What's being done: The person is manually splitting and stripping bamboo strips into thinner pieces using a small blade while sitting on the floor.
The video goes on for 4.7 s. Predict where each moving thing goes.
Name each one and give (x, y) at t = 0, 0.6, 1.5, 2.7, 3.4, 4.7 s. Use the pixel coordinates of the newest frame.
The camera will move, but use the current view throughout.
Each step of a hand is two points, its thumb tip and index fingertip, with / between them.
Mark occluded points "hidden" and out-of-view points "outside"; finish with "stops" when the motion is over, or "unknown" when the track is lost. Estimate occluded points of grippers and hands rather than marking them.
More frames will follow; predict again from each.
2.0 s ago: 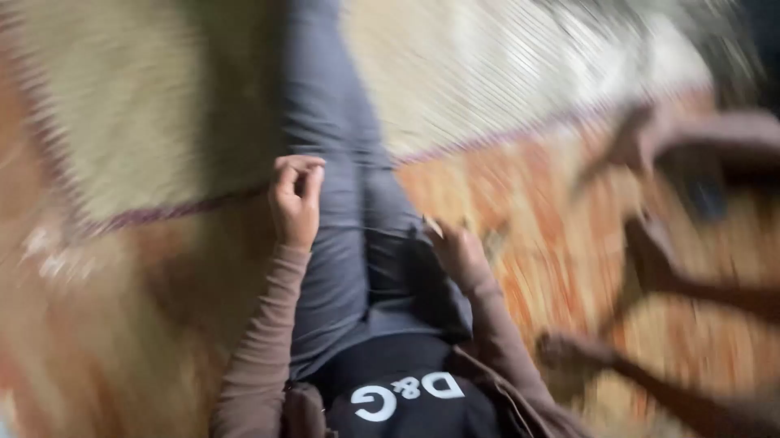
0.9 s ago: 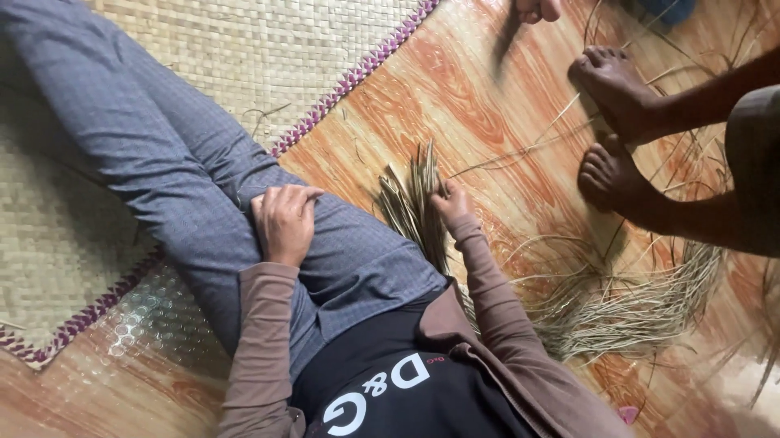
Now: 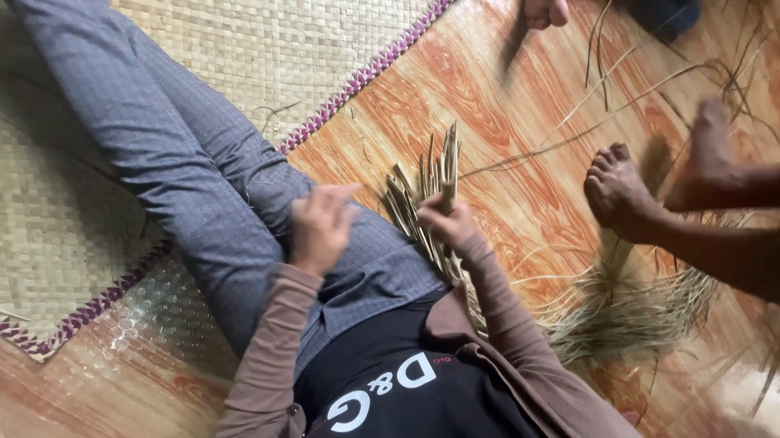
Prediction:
flat bamboo scraper blade: (447, 200) (442, 222) (476, 239) (560, 199) (538, 220) (435, 169)
small bunch of thin bamboo strips: (450, 164) (398, 216) (321, 181) hidden (253, 77) (245, 184)
left hand: (356, 205)/(358, 191) (365, 190)/(361, 186) (199, 137)/(214, 145) (140, 79)/(115, 46) (282, 137)/(269, 109) outside
right hand: (416, 212)/(420, 209) (427, 239)/(424, 236) (465, 256)/(467, 257) (557, 191)/(567, 175) (560, 215)/(543, 228) (433, 182)/(427, 168)

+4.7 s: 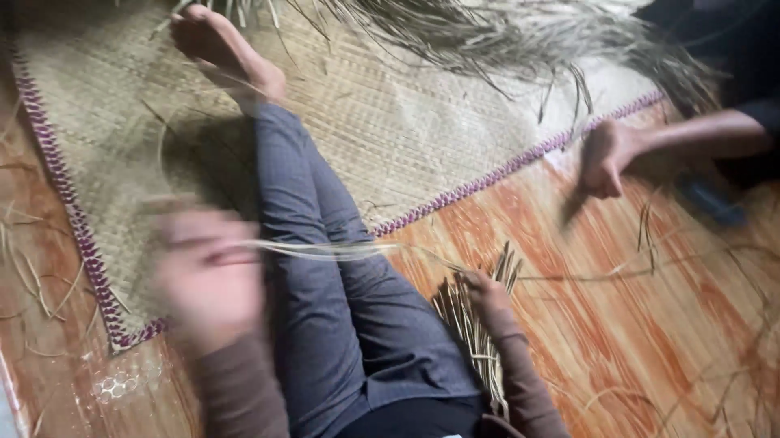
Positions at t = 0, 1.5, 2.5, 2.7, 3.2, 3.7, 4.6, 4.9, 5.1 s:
flat bamboo scraper blade: (470, 280) (403, 296) (408, 271) (394, 272) (393, 254) (439, 229) (399, 229) (425, 220) (427, 210)
small bunch of thin bamboo strips: (335, 251) (364, 231) (362, 232) (352, 234) (361, 241) (351, 249) (374, 263) (314, 304) (310, 262)
left hand: (202, 232)/(174, 231) (374, 254)/(380, 250) (373, 257)/(377, 263) (363, 254)/(374, 263) (366, 265)/(377, 278) (352, 273)/(356, 284) (361, 299)/(369, 319) (297, 364)/(303, 373) (318, 306)/(326, 323)
right hand: (468, 290)/(464, 278) (392, 278)/(382, 281) (387, 262)/(387, 272) (379, 274)/(377, 283) (376, 245)/(376, 262) (440, 204)/(417, 219) (388, 218)/(390, 214) (420, 208)/(418, 199) (428, 184)/(415, 194)

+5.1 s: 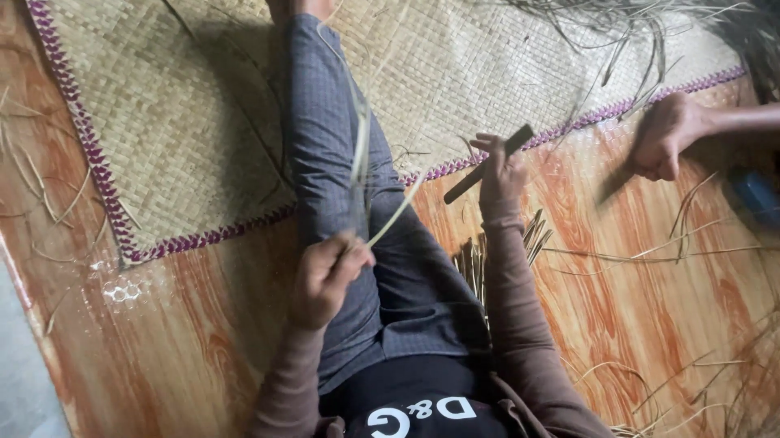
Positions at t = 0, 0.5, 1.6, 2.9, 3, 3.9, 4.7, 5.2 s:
flat bamboo scraper blade: (487, 164) (412, 215) (424, 204) (424, 207) (420, 210) (440, 174) (448, 199) (426, 195)
small bunch of thin bamboo strips: (361, 201) (399, 190) (406, 189) (414, 207) (404, 190) (371, 215) (373, 226) (405, 170)
left hand: (364, 251)/(368, 269) (398, 236)/(392, 255) (408, 220)/(406, 224) (401, 227)/(404, 222) (404, 226)/(403, 223) (388, 260)/(373, 295) (410, 300)/(416, 307) (417, 205)/(418, 213)
right hand: (500, 135)/(475, 142) (396, 205)/(402, 227) (413, 190)/(420, 212) (417, 193)/(426, 213) (410, 192)/(416, 209) (430, 151)/(442, 182) (444, 176)/(441, 201) (425, 198)/(419, 224)

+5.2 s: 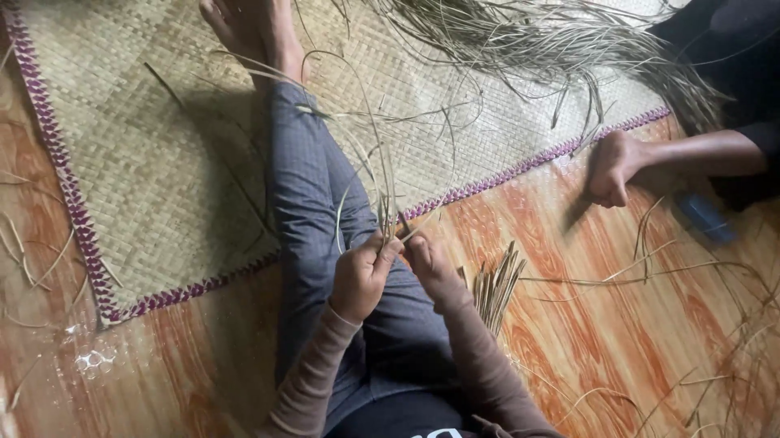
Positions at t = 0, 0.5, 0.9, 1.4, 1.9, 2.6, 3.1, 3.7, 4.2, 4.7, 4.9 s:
flat bamboo scraper blade: (406, 235) (392, 241) (458, 244) (578, 262) (403, 254) (401, 194) (385, 229) (415, 188) (427, 201) (382, 236) (377, 229)
small bunch of thin bamboo strips: (385, 213) (385, 215) (368, 206) (356, 197) (382, 240) (353, 279) (369, 216) (327, 237) (185, 230) (363, 213) (362, 219)
left hand: (398, 243)/(399, 250) (389, 241)/(381, 242) (360, 233)/(359, 238) (355, 228)/(360, 233) (388, 266)/(378, 293) (363, 407)/(336, 423) (369, 242)/(366, 245) (353, 292)/(363, 309) (211, 264)/(211, 241) (364, 248)/(364, 256) (364, 254)/(364, 261)
right hand: (405, 238)/(401, 262) (398, 234)/(390, 257) (457, 251)/(465, 267) (573, 248)/(553, 239) (396, 246)/(391, 261) (391, 182)/(387, 166) (369, 218)/(374, 239) (404, 167)/(410, 194) (419, 179)/(430, 211) (367, 221)/(383, 241) (362, 225)/(377, 239)

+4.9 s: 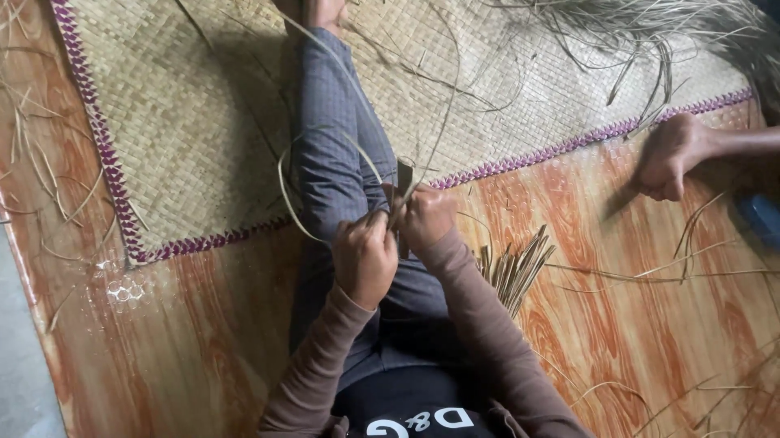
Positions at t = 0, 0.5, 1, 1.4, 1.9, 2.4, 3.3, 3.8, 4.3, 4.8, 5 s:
flat bamboo scraper blade: (405, 201) (442, 166) (458, 183) (388, 193) (380, 207) (412, 270) (415, 209) (414, 222) (420, 288) (433, 174) (420, 179)
small bunch of thin bamboo strips: (390, 189) (337, 235) (361, 158) (381, 164) (372, 180) (320, 164) (363, 182) (358, 177) (308, 131) (368, 176) (353, 180)
left hand: (390, 226)/(389, 234) (346, 310)/(358, 298) (365, 196)/(383, 194) (381, 204)/(389, 226) (371, 224)/(370, 238) (315, 194)/(325, 191) (402, 220)/(407, 212) (397, 212)/(400, 213) (336, 139)/(342, 140) (397, 193)/(404, 187) (401, 190)/(405, 189)
right hand: (390, 195)/(404, 212) (432, 144)/(441, 171) (446, 178)/(457, 191) (394, 187)/(382, 208) (389, 216)/(385, 245) (417, 289)/(423, 319) (413, 220)/(397, 241) (417, 234)/(411, 263) (418, 299)/(416, 316) (438, 179)/(422, 205) (420, 184)/(407, 204)

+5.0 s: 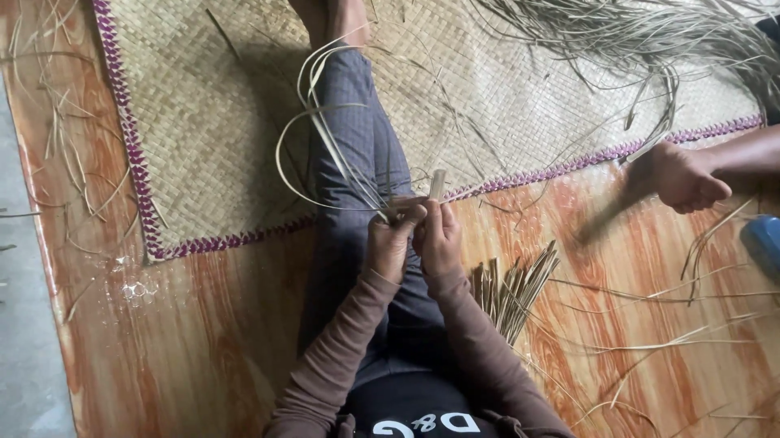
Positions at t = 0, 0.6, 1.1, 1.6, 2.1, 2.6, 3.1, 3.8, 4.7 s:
flat bamboo scraper blade: (435, 195) (419, 250) (461, 204) (434, 211) (436, 259) (417, 390) (454, 205) (603, 223) (500, 205)
small bunch of thin bamboo strips: (369, 192) (360, 154) (384, 205) (385, 189) (379, 155) (364, 145) (387, 176) (337, 156) (392, 185)
left hand: (416, 205)/(419, 204) (395, 167)/(396, 172) (412, 217)/(424, 211) (423, 201)/(424, 211) (415, 174)/(412, 179) (391, 162)/(393, 173) (426, 197)/(416, 221) (368, 184)/(369, 193) (395, 217)/(392, 223)
right hand: (435, 199)/(422, 218) (417, 257)/(416, 294) (468, 206)/(452, 235) (435, 218)/(423, 247) (435, 267)/(433, 305) (410, 408)/(399, 393) (434, 209)/(437, 206) (585, 230)/(590, 234) (485, 202)/(497, 188)

